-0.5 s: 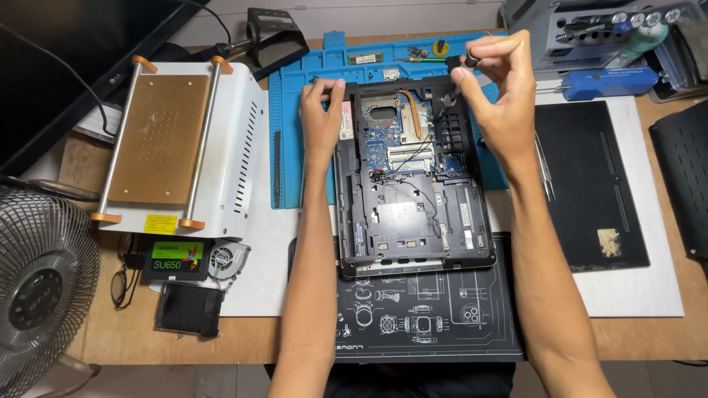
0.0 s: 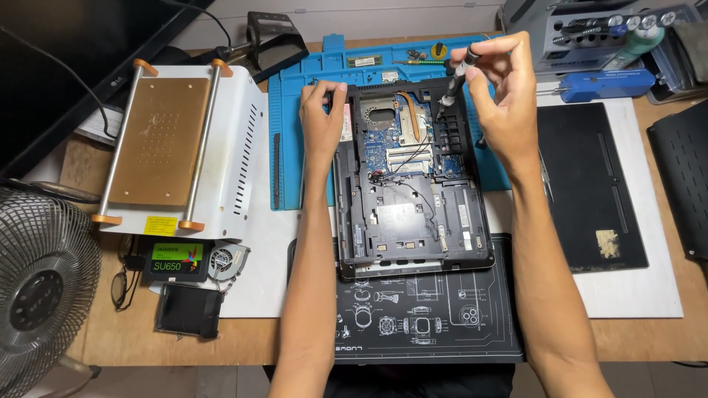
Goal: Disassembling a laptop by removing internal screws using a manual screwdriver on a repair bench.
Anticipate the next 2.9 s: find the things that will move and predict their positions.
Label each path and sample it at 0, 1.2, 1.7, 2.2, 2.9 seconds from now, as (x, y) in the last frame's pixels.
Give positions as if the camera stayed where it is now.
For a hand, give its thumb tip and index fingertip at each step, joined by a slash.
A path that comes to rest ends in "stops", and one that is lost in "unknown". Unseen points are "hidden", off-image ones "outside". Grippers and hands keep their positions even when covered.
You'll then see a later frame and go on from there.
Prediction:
left hand: (342, 88)/(345, 93) (340, 87)/(343, 93) (344, 84)/(347, 91) (350, 84)/(356, 87) (373, 93)/(376, 91)

